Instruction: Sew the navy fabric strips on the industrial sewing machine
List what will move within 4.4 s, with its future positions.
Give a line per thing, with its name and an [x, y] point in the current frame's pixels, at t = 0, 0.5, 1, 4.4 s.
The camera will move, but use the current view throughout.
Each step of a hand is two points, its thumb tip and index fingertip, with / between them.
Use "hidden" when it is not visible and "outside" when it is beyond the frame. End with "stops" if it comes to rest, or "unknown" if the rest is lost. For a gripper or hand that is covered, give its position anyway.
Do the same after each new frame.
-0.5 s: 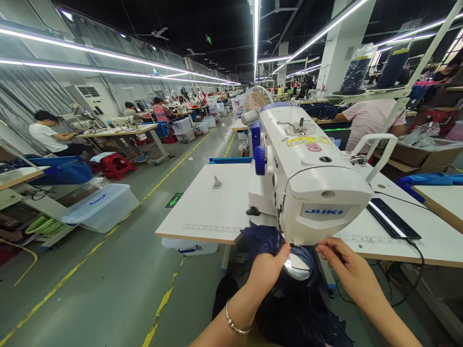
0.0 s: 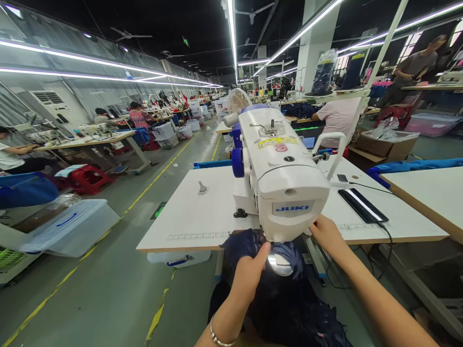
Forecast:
navy fabric strips: [277, 296] [278, 299] [267, 304] hidden
right hand: [303, 215]/[298, 215] [308, 220]/[301, 220] [336, 330]/[332, 325] [314, 289]/[304, 294]

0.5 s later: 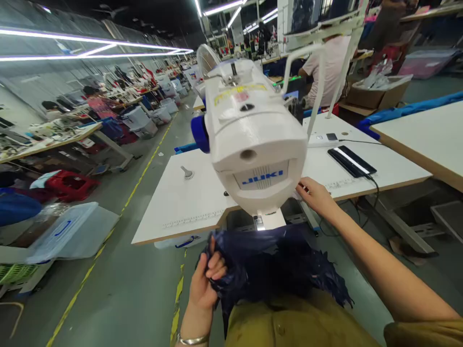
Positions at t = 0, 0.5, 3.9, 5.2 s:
navy fabric strips: [271, 265] [263, 268] hidden [280, 284]
left hand: [207, 256]/[213, 248] [221, 245]/[221, 252] unknown
right hand: [296, 187]/[290, 188] [326, 275]/[323, 271] [305, 250]/[296, 255] [292, 216]/[289, 217]

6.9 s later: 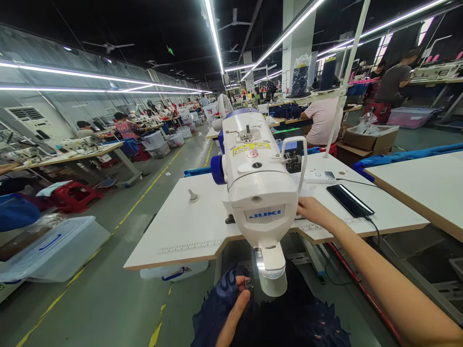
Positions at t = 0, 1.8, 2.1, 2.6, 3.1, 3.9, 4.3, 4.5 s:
navy fabric strips: [268, 318] [256, 325] [258, 327] [250, 338] [242, 342] [228, 346] [233, 342] [232, 342]
metal bobbin case: [248, 285] [243, 288] [249, 285] [267, 302] [265, 307] [261, 316] [262, 314] [265, 312]
bobbin with navy thread: hidden hidden hidden [292, 276] [281, 288] [267, 312] [268, 306] [269, 304]
left hand: [250, 288]/[252, 282] [244, 291]/[244, 278] [246, 285]/[256, 271] [270, 307]/[269, 295] unknown
right hand: [292, 205]/[291, 210] [291, 210]/[289, 207] [302, 205]/[299, 204] [292, 285]/[293, 269] [281, 291]/[281, 278] [274, 316]/[263, 302] [285, 305]/[280, 310] [280, 308]/[268, 299]

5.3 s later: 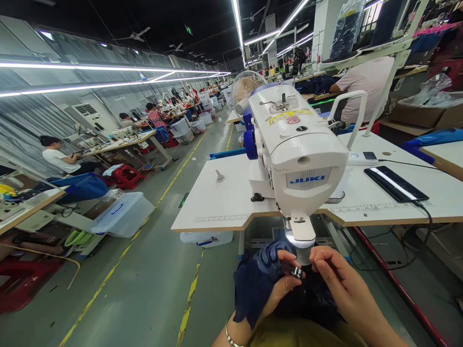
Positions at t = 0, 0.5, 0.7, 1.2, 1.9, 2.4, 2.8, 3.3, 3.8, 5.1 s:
navy fabric strips: [266, 285] [266, 286] [268, 289] [270, 291] [272, 285] [283, 284] [279, 284] stops
metal bobbin case: [297, 273] [300, 273] [303, 276] [302, 271] [300, 265] [300, 275] [307, 278] [304, 276] [301, 275] [305, 277]
left hand: [299, 278]/[296, 265] [303, 280]/[298, 267] [303, 278]/[302, 272] [306, 281]/[308, 273] [302, 272]/[305, 262] [300, 273]/[306, 275] [308, 280]/[309, 274] [310, 281]/[310, 274] [296, 266]/[304, 271] [299, 265]/[307, 272]
right hand: [318, 260]/[314, 267] [316, 269]/[306, 273] [309, 272]/[302, 270] [317, 288]/[309, 291] [321, 270]/[322, 282] [339, 253]/[332, 251] [317, 267]/[306, 273] [323, 265]/[320, 275] [324, 267]/[329, 284] [315, 279]/[320, 299]

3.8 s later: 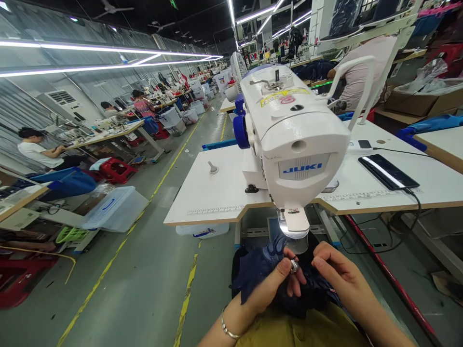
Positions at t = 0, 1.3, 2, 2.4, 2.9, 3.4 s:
left hand: [289, 258]/[296, 261] [291, 257]/[300, 263] [293, 259]/[301, 266] [292, 259]/[301, 266] [293, 259]/[301, 263] [290, 258]/[299, 248]
right hand: [317, 258]/[321, 274] [308, 269]/[312, 289] [307, 272]/[317, 285] [308, 269]/[317, 286] [306, 268]/[313, 285] [313, 263]/[303, 257]

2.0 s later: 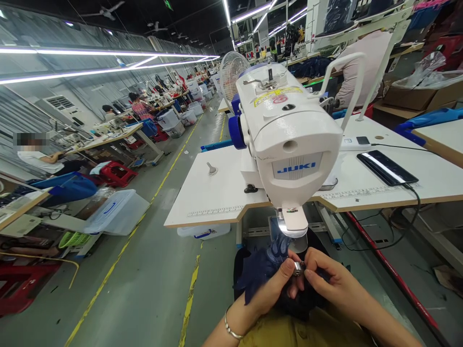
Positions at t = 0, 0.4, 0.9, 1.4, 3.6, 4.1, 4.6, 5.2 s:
navy fabric strips: [271, 274] [271, 274] [271, 274] [273, 276] hidden [289, 267] [297, 263] [307, 272]
left hand: [292, 258]/[300, 264] [291, 258]/[300, 264] [292, 258]/[300, 262] [289, 258]/[298, 247] unknown
right hand: [306, 270]/[316, 283] [308, 268]/[316, 284] [306, 266]/[313, 284] [312, 262]/[303, 255] [337, 245]/[335, 252] [348, 278]/[347, 283] [336, 290]/[337, 292] [345, 290]/[338, 295]

